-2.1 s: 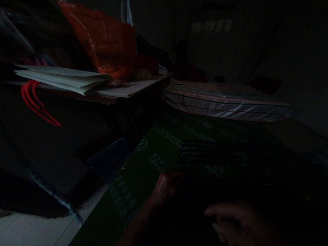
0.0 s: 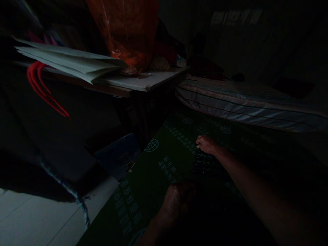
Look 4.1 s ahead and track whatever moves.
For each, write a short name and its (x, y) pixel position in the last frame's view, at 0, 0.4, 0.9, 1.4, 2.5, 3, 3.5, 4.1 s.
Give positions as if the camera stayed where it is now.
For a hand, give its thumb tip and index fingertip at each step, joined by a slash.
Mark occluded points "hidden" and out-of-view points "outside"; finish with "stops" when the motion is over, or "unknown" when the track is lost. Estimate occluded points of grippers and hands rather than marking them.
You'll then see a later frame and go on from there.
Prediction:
small black keycap: (198, 145) (198, 143) (209, 189) (212, 209) (195, 197) stops
left hand: (193, 192)/(198, 197) (194, 192)/(198, 196) (193, 190)/(196, 189) (191, 194)/(192, 188) (190, 201)/(193, 196) (192, 201)/(193, 197) (192, 206)/(194, 199) (194, 217)/(197, 210)
right hand: (198, 147)/(198, 148) (198, 145)/(197, 146) (214, 206)/(206, 201) (220, 237)/(212, 230) (203, 218)/(197, 212) (201, 217)/(195, 214) (201, 216)/(196, 216) (201, 215)/(194, 220)

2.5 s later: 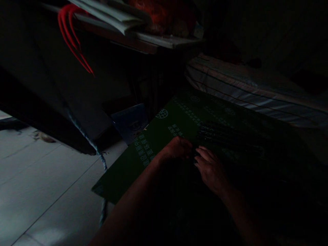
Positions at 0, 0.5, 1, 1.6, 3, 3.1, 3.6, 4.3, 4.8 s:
left hand: (190, 153)/(192, 150) (191, 153)/(193, 151) (191, 155)/(193, 152) (192, 160)/(195, 158) (195, 159)/(195, 155) (195, 159)/(195, 155) (195, 160)/(195, 153) (194, 157)/(194, 152) (194, 156)/(195, 152)

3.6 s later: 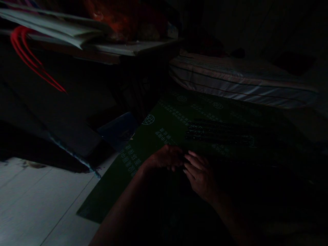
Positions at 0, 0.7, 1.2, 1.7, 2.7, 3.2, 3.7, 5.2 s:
right hand: (186, 169)/(183, 167) (186, 170)/(183, 166) (185, 170)/(183, 165) (184, 171)/(182, 165) (183, 172)/(182, 166) (183, 171)/(182, 166) (185, 170)/(182, 165) (194, 121)/(193, 121)

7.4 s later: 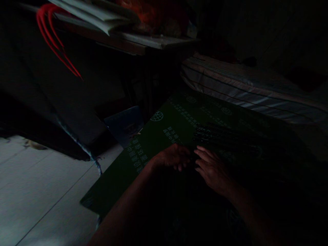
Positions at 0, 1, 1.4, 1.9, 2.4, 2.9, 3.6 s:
small black keycap: (195, 152) (195, 154) (196, 156) (197, 159) hidden hidden hidden
right hand: (198, 167)/(194, 167) (197, 167)/(194, 169) (199, 168)/(193, 166) (196, 173)/(193, 167) (197, 174)/(194, 168) (197, 173)/(195, 168) (219, 170)/(214, 165)

